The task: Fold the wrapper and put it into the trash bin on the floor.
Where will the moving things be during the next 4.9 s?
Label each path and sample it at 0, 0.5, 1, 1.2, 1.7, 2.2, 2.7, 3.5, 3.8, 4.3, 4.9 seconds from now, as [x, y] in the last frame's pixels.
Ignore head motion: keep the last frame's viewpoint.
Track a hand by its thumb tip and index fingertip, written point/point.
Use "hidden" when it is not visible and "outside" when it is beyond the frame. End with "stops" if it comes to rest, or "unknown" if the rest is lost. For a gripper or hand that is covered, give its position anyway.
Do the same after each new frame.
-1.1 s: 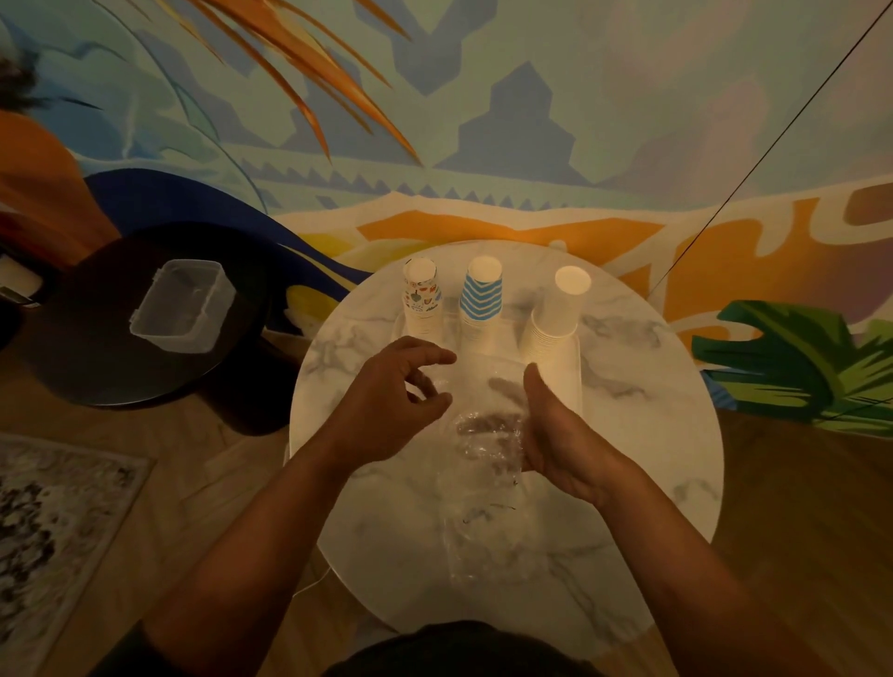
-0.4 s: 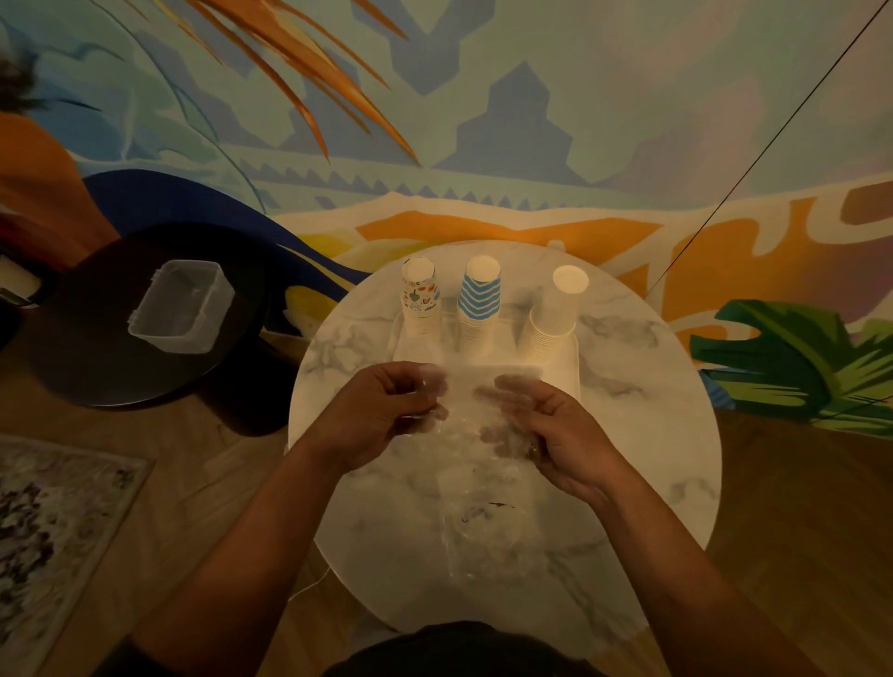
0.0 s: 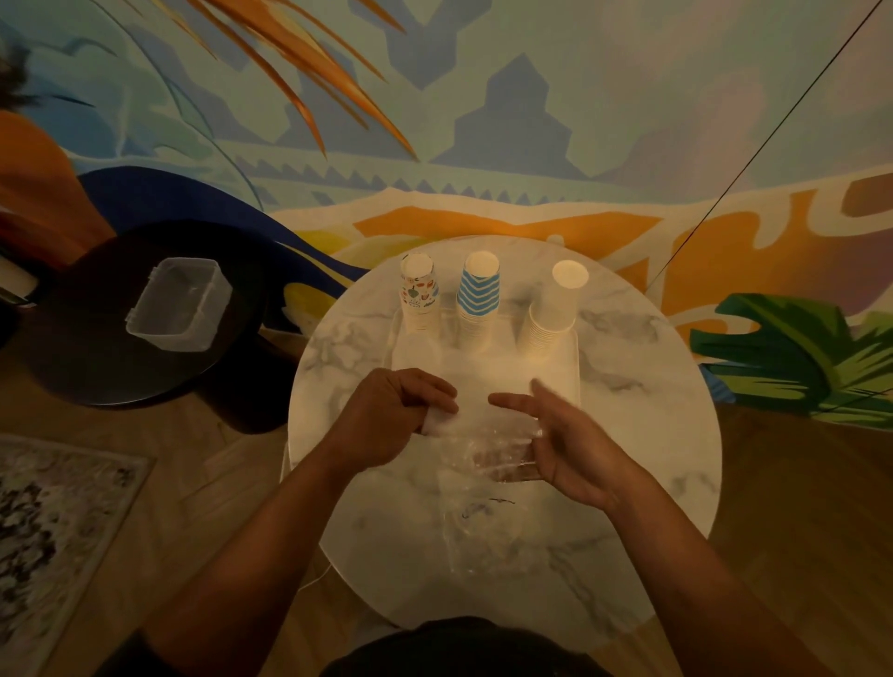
clear plastic wrapper: [487, 468] [486, 496] [484, 503] [486, 505] [487, 506] [480, 486] [486, 473] [483, 452] [482, 432] [479, 405] [445, 378]
left hand: [438, 419]/[455, 407] [469, 436]/[450, 428] [466, 484]/[432, 472] [468, 487]/[435, 489] [478, 503]/[472, 510] [475, 485]/[474, 478] [474, 471]/[479, 450] [473, 442]/[475, 422] [469, 427]/[469, 406] [440, 392]/[448, 381] [405, 360]/[413, 352]
right hand: [517, 394]/[485, 404] [485, 445]/[498, 418] [487, 482]/[509, 459] [491, 483]/[529, 466] [488, 502]/[513, 498] [486, 484]/[494, 479] [516, 436]/[513, 437] [517, 401]/[503, 418] [490, 440]/[497, 420] [503, 410]/[499, 395] [470, 370]/[466, 372]

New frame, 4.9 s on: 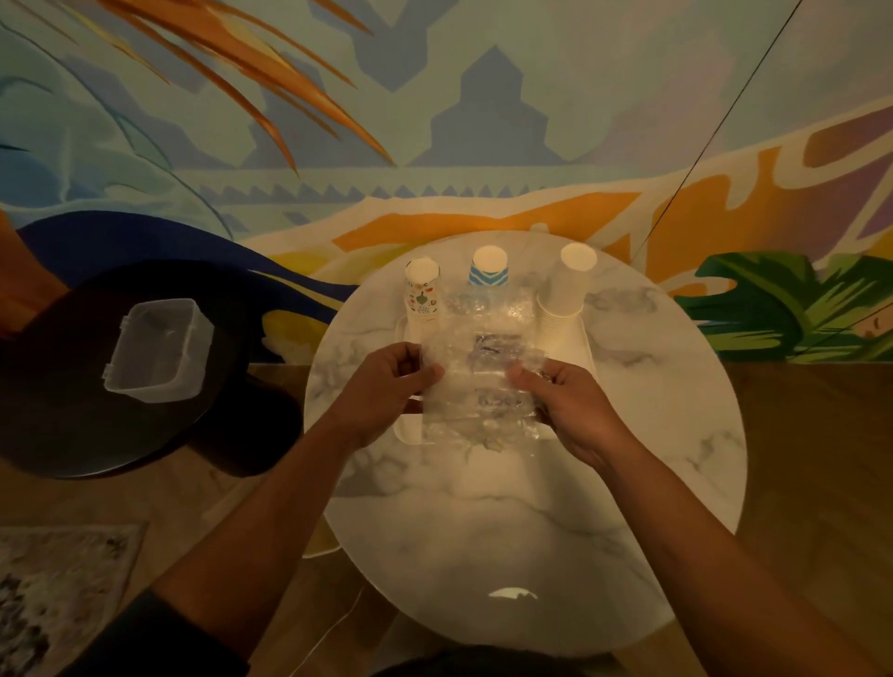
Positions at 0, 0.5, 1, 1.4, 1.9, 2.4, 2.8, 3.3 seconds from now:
clear plastic wrapper: [483, 380] [483, 443] [442, 491] [344, 483] [229, 473] [238, 453] [253, 473] [280, 492]
left hand: [438, 368]/[442, 359] [425, 430]/[431, 427] [383, 484]/[391, 478] [288, 474]/[298, 466] [187, 471]/[193, 460] [211, 465]/[218, 457] [230, 485]/[235, 480] [256, 500]/[258, 497]
right hand: [509, 367]/[502, 371] [512, 436]/[502, 431] [469, 488]/[466, 484] [370, 486]/[366, 484] [241, 477]/[243, 481] [244, 453]/[253, 452] [261, 467]/[285, 456] [273, 498]/[283, 471]

